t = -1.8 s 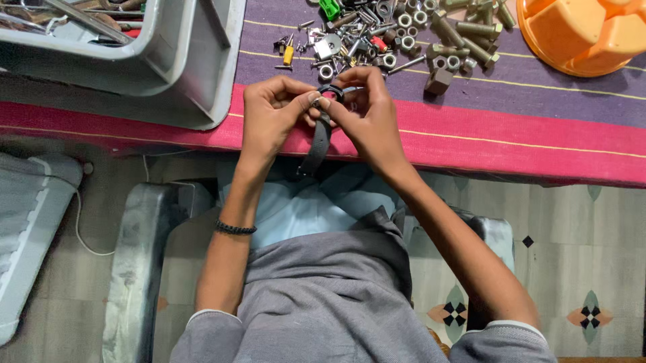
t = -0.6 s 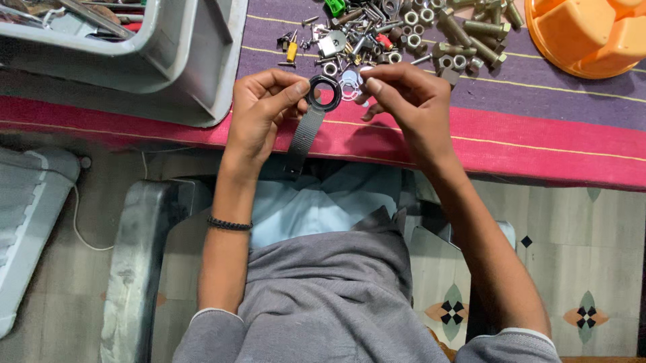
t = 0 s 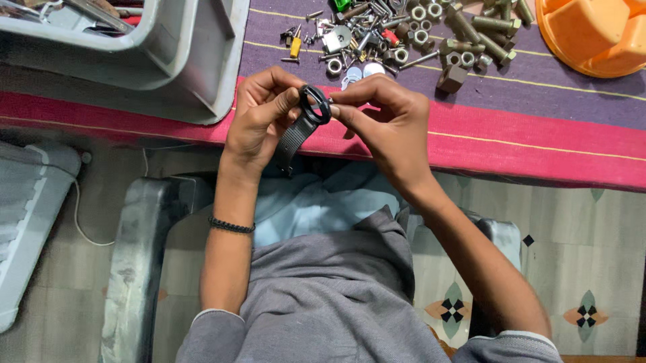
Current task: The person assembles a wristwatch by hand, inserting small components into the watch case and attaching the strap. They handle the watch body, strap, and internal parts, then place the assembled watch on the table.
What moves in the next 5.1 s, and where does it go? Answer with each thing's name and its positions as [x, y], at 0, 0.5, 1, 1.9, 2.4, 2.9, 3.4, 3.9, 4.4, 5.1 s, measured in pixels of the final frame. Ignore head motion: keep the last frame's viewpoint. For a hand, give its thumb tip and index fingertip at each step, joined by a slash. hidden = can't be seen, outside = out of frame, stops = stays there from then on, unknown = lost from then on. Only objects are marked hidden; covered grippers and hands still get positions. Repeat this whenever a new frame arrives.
black watch case with mesh strap: [304, 125] [294, 126] [264, 127] [275, 113] [300, 105] [303, 103] [309, 104] [323, 100] [316, 80] [321, 109]
left hand: [296, 91]/[298, 87] [299, 93]/[303, 90] [295, 93]/[300, 89] [301, 80]/[298, 77] [303, 81]/[301, 77] [303, 82]/[300, 78] [304, 81]/[301, 80] [304, 81]/[303, 77] [301, 80]/[300, 76] [298, 77]/[297, 72]
right hand: [333, 108]/[335, 99] [334, 110]/[333, 107] [331, 108]/[335, 97] [321, 91]/[322, 85] [318, 86]/[322, 78] [320, 78]/[315, 71] [321, 78]/[319, 68] [330, 74]/[321, 71] [316, 70]/[312, 67] [318, 82]/[319, 64]

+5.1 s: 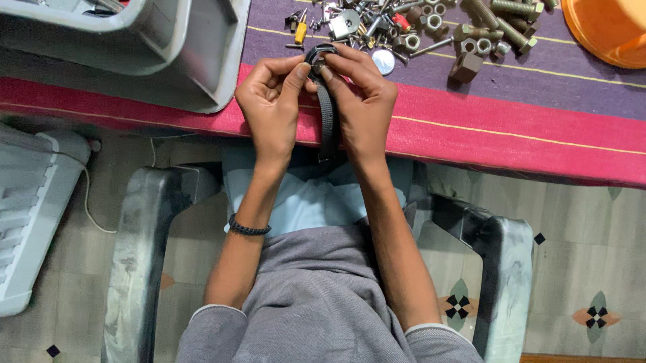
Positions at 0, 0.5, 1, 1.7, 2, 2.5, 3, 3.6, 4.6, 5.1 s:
black watch case with mesh strap: [325, 99] [328, 98] [321, 98] [301, 104] [272, 173] stops
small metal watch movement: [319, 67] [324, 64] [321, 60] [354, 31] [369, 18] outside outside [317, 98] [310, 160] [310, 151]
tiny watch crown and stem: hidden hidden hidden hidden hidden hidden hidden [285, 89] [292, 160] [277, 164]
left hand: [304, 65]/[303, 59] [306, 67]/[307, 59] [305, 55]/[304, 52] [304, 32]/[296, 31] [273, 16]/[275, 8] [281, 2]/outside outside/[288, 5] [236, 80]/[271, 79] [267, 189]/[289, 148] [237, 180]/[270, 142]
right hand: [324, 71]/[326, 52] [333, 65]/[327, 60] [331, 59]/[328, 54] [344, 21]/[346, 18] [379, 10]/outside outside outside [332, 102]/[339, 75] [335, 161]/[340, 132] [329, 148]/[335, 129]

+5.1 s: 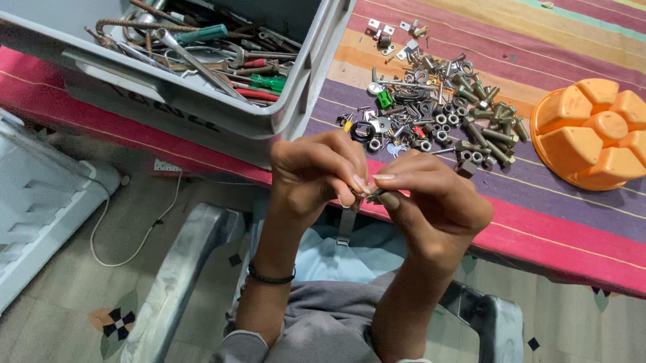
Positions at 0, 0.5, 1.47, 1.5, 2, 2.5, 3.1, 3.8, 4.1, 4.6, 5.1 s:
small metal watch movement: [372, 194] [374, 183] [396, 173] [396, 173] [398, 177] [443, 246] [438, 250] [385, 213] [385, 204] [392, 223] [400, 225]
tiny watch crown and stem: [361, 195] [360, 179] [363, 182] [364, 182] hidden hidden hidden hidden hidden hidden hidden
left hand: [344, 197]/[353, 185] [352, 179]/[346, 172] [349, 177]/[345, 167] [349, 178]/[345, 168] [366, 185]/[356, 168] [363, 185]/[360, 171] [365, 194]/[351, 176] [372, 215]/[358, 204] [371, 210]/[363, 193] [377, 218]/[365, 204] [374, 211]/[372, 204]
right hand: [383, 193]/[389, 183] [385, 181]/[387, 173] [419, 168]/[408, 164] [419, 169]/[408, 164] [421, 174]/[408, 166] [455, 225]/[445, 233] [451, 236]/[442, 242] [405, 205]/[394, 198] [404, 204]/[394, 192] [408, 226]/[409, 214] [421, 224]/[424, 218]

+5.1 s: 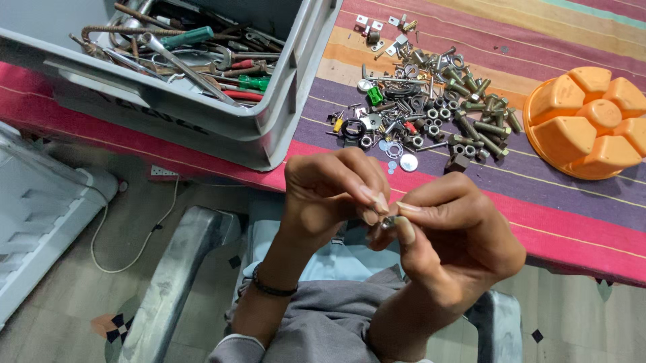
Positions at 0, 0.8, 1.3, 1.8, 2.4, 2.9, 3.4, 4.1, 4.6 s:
black watch case with mesh strap: [351, 137] [351, 137] [351, 137] [351, 137] [351, 137] [351, 137] [351, 137] [351, 137] [346, 164]
small metal watch movement: [389, 221] [387, 223] [377, 226] [371, 249] [375, 245] [383, 189] [384, 123] hidden hidden
tiny watch crown and stem: hidden [372, 206] [360, 223] [347, 256] [351, 249] [344, 159] [341, 118] stops
left hand: [363, 208]/[360, 201] [366, 212]/[368, 183] [359, 227]/[320, 151] [352, 245]/[302, 170] [356, 247]/[304, 150] [367, 179]/[333, 111] [339, 123]/[342, 116] [333, 126]/[337, 117] [333, 126]/[334, 119]
right hand: [408, 218]/[412, 212] [406, 216]/[413, 213] [392, 221]/[395, 218] [378, 252]/[393, 235] [385, 245]/[400, 234] [395, 190]/[405, 176] [389, 129]/[388, 117] [359, 138]/[359, 132] [357, 127]/[354, 118]

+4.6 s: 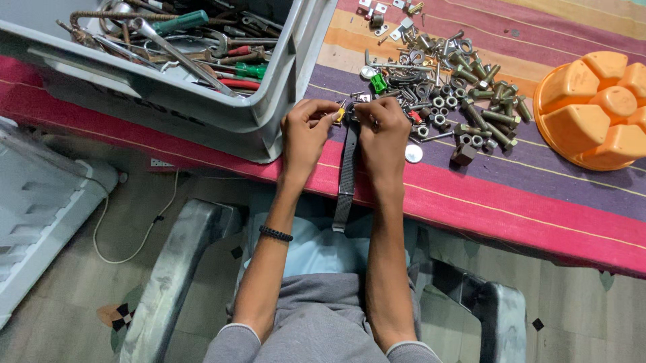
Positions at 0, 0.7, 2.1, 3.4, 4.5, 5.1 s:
left hand: [335, 114]/[337, 106] [334, 112]/[337, 104] [347, 107]/[343, 102] [339, 108]/[343, 105] stops
right hand: [361, 114]/[358, 106] [358, 115]/[361, 111] [362, 111]/[385, 82] [351, 114]/[381, 72] stops

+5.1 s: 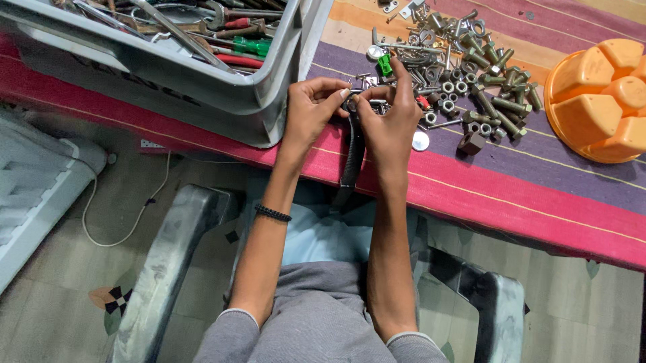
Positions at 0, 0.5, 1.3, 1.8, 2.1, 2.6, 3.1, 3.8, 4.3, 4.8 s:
small metal watch movement: [353, 102] [353, 101] [359, 101] [367, 99] stops
right hand: [363, 98]/[394, 55] [356, 101]/[390, 56] [363, 101]/[365, 89] [373, 99]/[377, 88] [374, 100]/[376, 88] [374, 99]/[377, 88] [373, 99]/[377, 88] [371, 100]/[374, 88] [371, 100]/[373, 86] [369, 99]/[398, 75]

